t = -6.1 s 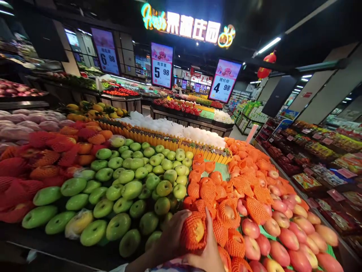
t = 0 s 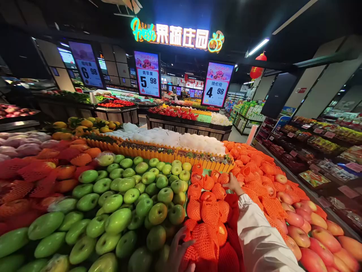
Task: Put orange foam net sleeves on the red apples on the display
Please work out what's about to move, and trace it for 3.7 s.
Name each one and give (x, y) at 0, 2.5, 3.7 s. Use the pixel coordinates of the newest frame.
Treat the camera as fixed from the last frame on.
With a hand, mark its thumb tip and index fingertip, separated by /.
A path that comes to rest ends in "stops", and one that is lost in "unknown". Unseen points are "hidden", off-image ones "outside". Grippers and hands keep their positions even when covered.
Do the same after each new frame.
red apple in orange foam net: (201, 243) (201, 255) (200, 248)
red apple in orange foam net: (223, 180) (217, 178) (208, 169)
left hand: (195, 261)/(197, 241) (188, 267)/(193, 248) (185, 260)/(189, 242)

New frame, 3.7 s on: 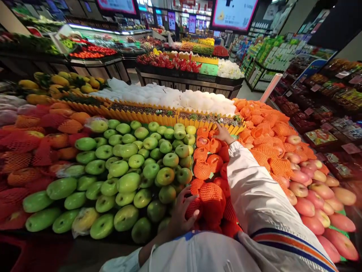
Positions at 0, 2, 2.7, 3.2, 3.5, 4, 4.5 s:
red apple in orange foam net: (215, 133) (226, 142) (226, 142) hidden hidden hidden hidden
right hand: (212, 137)/(216, 124) (222, 193)/(228, 176) (215, 221)/(215, 200) (206, 214)/(209, 199) unknown

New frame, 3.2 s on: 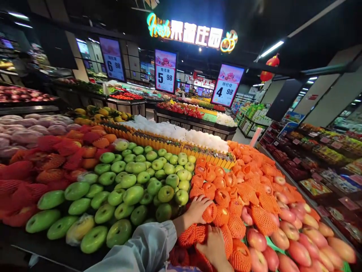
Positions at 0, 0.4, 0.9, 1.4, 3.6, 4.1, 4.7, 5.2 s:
left hand: (208, 226)/(213, 203) (202, 222)/(211, 202) (195, 223)/(198, 207) (197, 223)/(198, 206) (203, 203)/(198, 183) (195, 201)/(201, 183) (210, 222)/(213, 208) (210, 218)/(212, 207)

